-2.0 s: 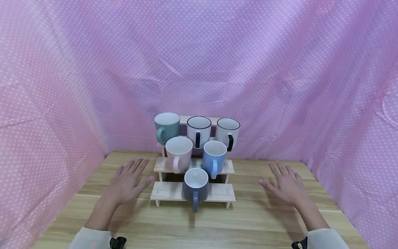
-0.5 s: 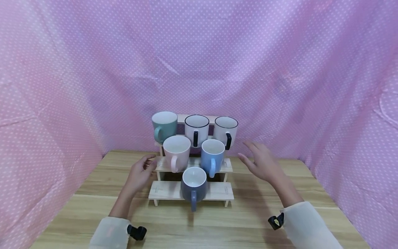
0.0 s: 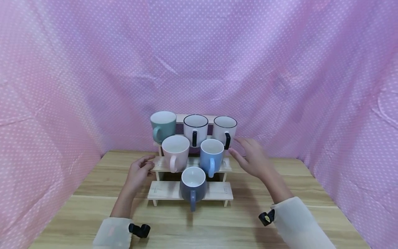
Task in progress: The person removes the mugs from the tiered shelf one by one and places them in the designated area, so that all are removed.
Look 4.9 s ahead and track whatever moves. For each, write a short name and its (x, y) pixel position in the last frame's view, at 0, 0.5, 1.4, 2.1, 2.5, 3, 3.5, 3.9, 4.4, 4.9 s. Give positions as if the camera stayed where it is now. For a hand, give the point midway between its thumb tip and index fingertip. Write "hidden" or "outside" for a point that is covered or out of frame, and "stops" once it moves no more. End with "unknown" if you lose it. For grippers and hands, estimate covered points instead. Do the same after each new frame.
white mug with black rim and handle: (224, 131) (224, 131) (224, 131) (225, 130) (226, 131) (236, 130) (253, 131) (268, 135) (280, 146) (283, 157)
right hand: (231, 145) (227, 140) (225, 137) (226, 138) (231, 138) (242, 137) (258, 137) (273, 142) (285, 153) (288, 163)

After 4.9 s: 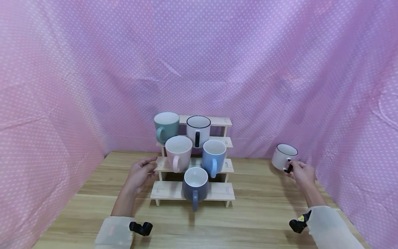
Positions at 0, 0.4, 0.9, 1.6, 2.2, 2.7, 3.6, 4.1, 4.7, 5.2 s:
right hand: (290, 164) (290, 168) (292, 169) (294, 169) (293, 152) (268, 140) (229, 141) (211, 143) (196, 141) (193, 141)

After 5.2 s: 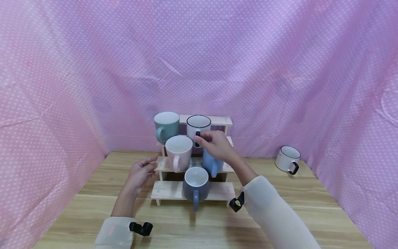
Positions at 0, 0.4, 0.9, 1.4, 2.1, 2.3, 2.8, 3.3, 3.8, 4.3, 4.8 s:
white mug with black rim and handle: (198, 129) (198, 129) (198, 129) (198, 129) (198, 129) (197, 130) (198, 130) (197, 129) (198, 124) (202, 118) (216, 115)
right hand: (194, 140) (194, 139) (194, 137) (195, 135) (197, 132) (197, 130) (199, 130) (201, 129) (201, 126) (206, 121) (221, 118)

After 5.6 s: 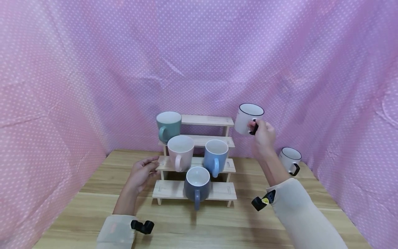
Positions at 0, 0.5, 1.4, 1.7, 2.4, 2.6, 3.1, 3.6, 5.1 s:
white mug with black rim and handle: (248, 118) (265, 130) (268, 155) stops
right hand: (256, 121) (272, 133) (274, 156) (275, 160) (274, 164) (275, 165) (278, 164) (271, 144) (201, 126)

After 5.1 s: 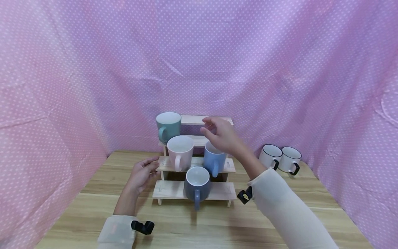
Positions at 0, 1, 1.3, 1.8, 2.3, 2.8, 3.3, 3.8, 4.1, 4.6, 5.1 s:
green mug: (169, 127) (169, 127) (168, 125) (168, 124) (168, 125) (169, 124) (164, 125) (158, 125) (160, 118) (176, 107) (203, 103)
right hand: (200, 126) (163, 131) (159, 136) (157, 140) (155, 132) (155, 131) (157, 129) (157, 128) (159, 123) (175, 113) (204, 109)

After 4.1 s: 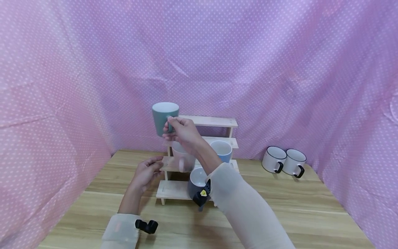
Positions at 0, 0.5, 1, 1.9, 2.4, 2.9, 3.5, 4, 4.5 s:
green mug: (165, 118) (180, 107) (207, 104) (250, 109) (258, 122) (256, 137) (254, 153) stops
right hand: (164, 122) (180, 113) (209, 110) (252, 116) (259, 130) (258, 145) (257, 161) (258, 164) (258, 165)

